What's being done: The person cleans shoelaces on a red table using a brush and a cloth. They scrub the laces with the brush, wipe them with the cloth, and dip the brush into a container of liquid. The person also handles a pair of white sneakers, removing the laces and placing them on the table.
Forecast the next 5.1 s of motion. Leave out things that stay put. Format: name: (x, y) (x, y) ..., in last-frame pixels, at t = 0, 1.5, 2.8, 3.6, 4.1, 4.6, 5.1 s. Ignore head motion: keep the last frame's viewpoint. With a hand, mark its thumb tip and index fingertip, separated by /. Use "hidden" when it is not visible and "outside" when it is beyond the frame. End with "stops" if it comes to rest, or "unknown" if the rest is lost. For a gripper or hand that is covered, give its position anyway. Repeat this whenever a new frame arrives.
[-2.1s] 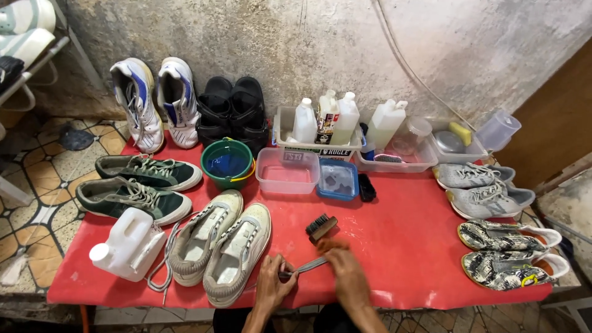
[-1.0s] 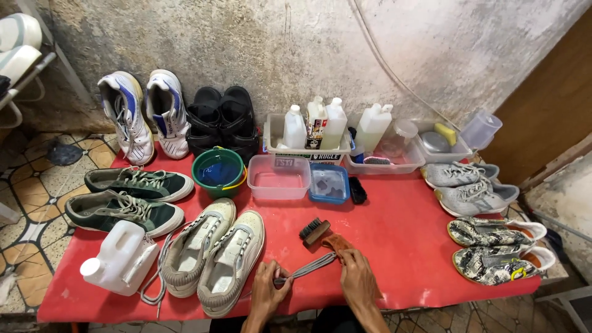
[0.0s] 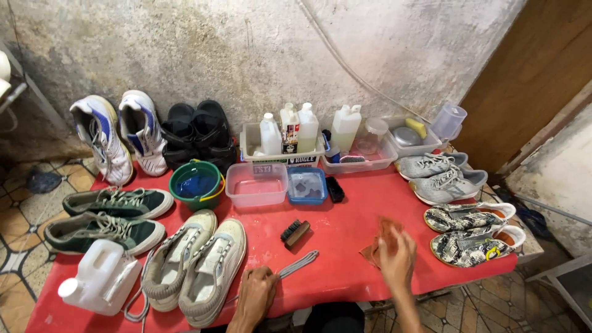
wooden scrub brush: (295, 233) (295, 233) (295, 233) (295, 233) (308, 207) (310, 183) (314, 185)
gray shoelace: (294, 265) (333, 244) (314, 256) (297, 273) (307, 261) stops
left hand: (277, 281)/(278, 280) (321, 246)/(325, 252) (288, 280)/(284, 285) (288, 279)/(286, 278) (291, 275)/(290, 272) (288, 271)/(289, 268) (288, 269)/(287, 270)
right hand: (381, 240)/(392, 227) (364, 272)/(359, 269) (307, 273)/(297, 263) (298, 250)/(311, 224) (297, 219)/(310, 197) (298, 189)/(308, 170) (303, 192)/(313, 176)

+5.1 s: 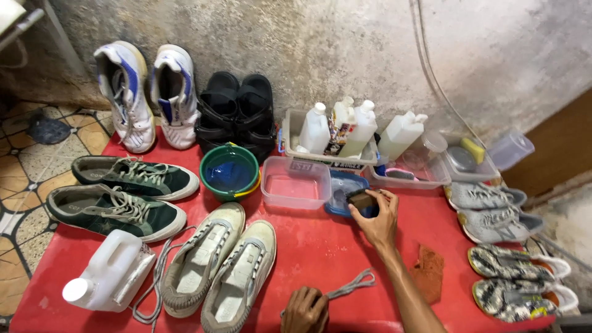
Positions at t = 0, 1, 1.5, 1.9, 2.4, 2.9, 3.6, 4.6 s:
wooden scrub brush: (362, 199) (347, 291) (369, 275) (362, 276) (375, 267) (386, 263) (350, 282) (361, 272)
gray shoelace: (346, 289) (324, 303) (338, 289) (336, 291) (342, 287) (346, 284) (329, 298) (337, 290)
right hand: (352, 208)/(368, 192) (331, 307)/(345, 281) (355, 286)/(368, 267) (347, 289)/(358, 268) (361, 276)/(373, 258) (368, 271)/(381, 254) (337, 299)/(342, 276) (347, 287)/(352, 266)

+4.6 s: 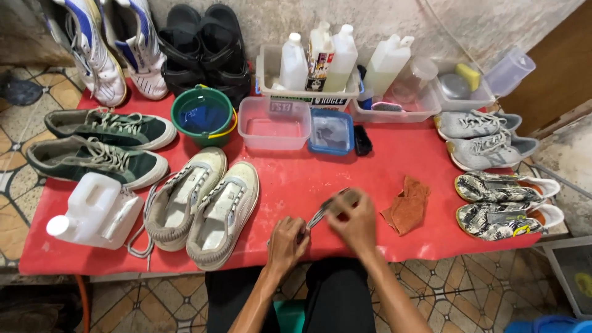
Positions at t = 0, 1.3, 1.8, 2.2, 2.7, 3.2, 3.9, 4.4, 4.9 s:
wooden scrub brush: (342, 202) (355, 195) (367, 185) (360, 190) (359, 189) (336, 201) (360, 191) (342, 194) (337, 199)
right hand: (328, 214)/(331, 195) (339, 204)/(345, 186) (347, 193)/(356, 177) (343, 197)/(351, 179) (342, 196)/(349, 181) (319, 218)/(324, 198) (342, 200)/(352, 182) (325, 207)/(329, 189) (323, 213)/(324, 198)

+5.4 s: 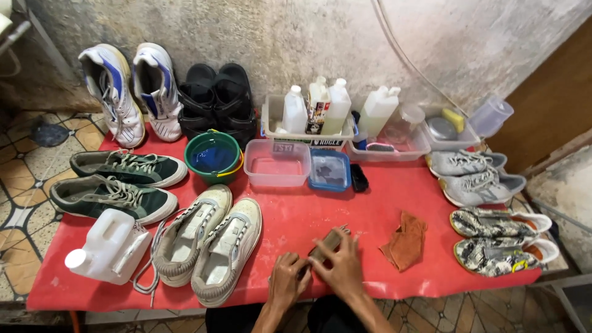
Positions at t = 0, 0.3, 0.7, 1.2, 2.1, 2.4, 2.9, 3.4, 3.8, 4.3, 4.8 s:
wooden scrub brush: (326, 245) (340, 239) (360, 227) (335, 240) (325, 248) (348, 228) (329, 240) (325, 245) (328, 245) (330, 245) (341, 239)
gray shoelace: (306, 262) (316, 258) (326, 247) (315, 259) (306, 267) (321, 250) (311, 262) (307, 265) (307, 264) (311, 260) (317, 256)
right hand: (310, 260)/(314, 240) (325, 248)/(330, 232) (340, 237)/(347, 221) (318, 252)/(323, 235) (312, 263)/(311, 246) (332, 238)/(337, 220) (314, 254)/(316, 235) (310, 261)/(311, 245) (314, 262)/(313, 243) (315, 259)/(316, 245) (325, 252)/(330, 239)

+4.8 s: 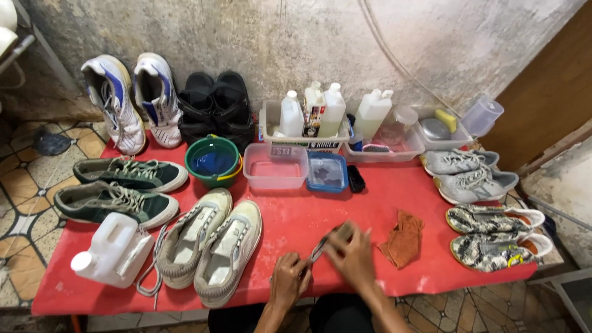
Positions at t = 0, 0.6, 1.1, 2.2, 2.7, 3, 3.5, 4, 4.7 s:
wooden scrub brush: (339, 236) (353, 218) (300, 229) stops
orange cloth: (402, 239) (402, 239) (402, 239) (325, 228) (335, 232) (329, 228) (387, 218) (393, 230) (393, 230)
gray shoelace: (316, 253) (322, 245) (318, 245) (313, 257) (313, 256) (313, 257) (328, 246) (325, 251) (315, 261)
left hand: (309, 268)/(309, 264) (309, 267)/(309, 263) (309, 270)/(307, 267) (306, 262)/(301, 266) (305, 263)/(300, 266) (305, 263)/(300, 268) (306, 267)/(308, 266) (306, 276)/(313, 266) (244, 260)/(234, 259)
right hand: (324, 248)/(328, 236) (337, 226)/(344, 208) (301, 235)/(317, 208) (329, 251)/(323, 239) (332, 255)/(320, 245) (331, 253)/(319, 237) (379, 227)/(377, 213) (348, 256)/(339, 235) (348, 260)/(351, 248)

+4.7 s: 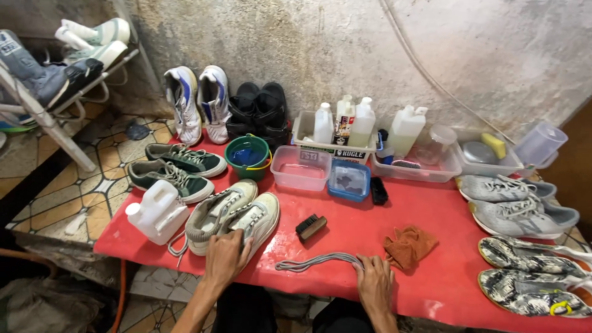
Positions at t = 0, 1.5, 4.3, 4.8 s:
gray shoelace: (320, 261) (292, 254) hidden hidden
off-white sneaker with gray heel: (249, 228) (230, 241) (450, 215) (441, 210)
left hand: (251, 239)/(244, 238) (306, 240)/(305, 239) unknown
right hand: (354, 267)/(358, 256) (302, 258)/(304, 234) (452, 221)/(472, 210) (404, 232)/(415, 215)

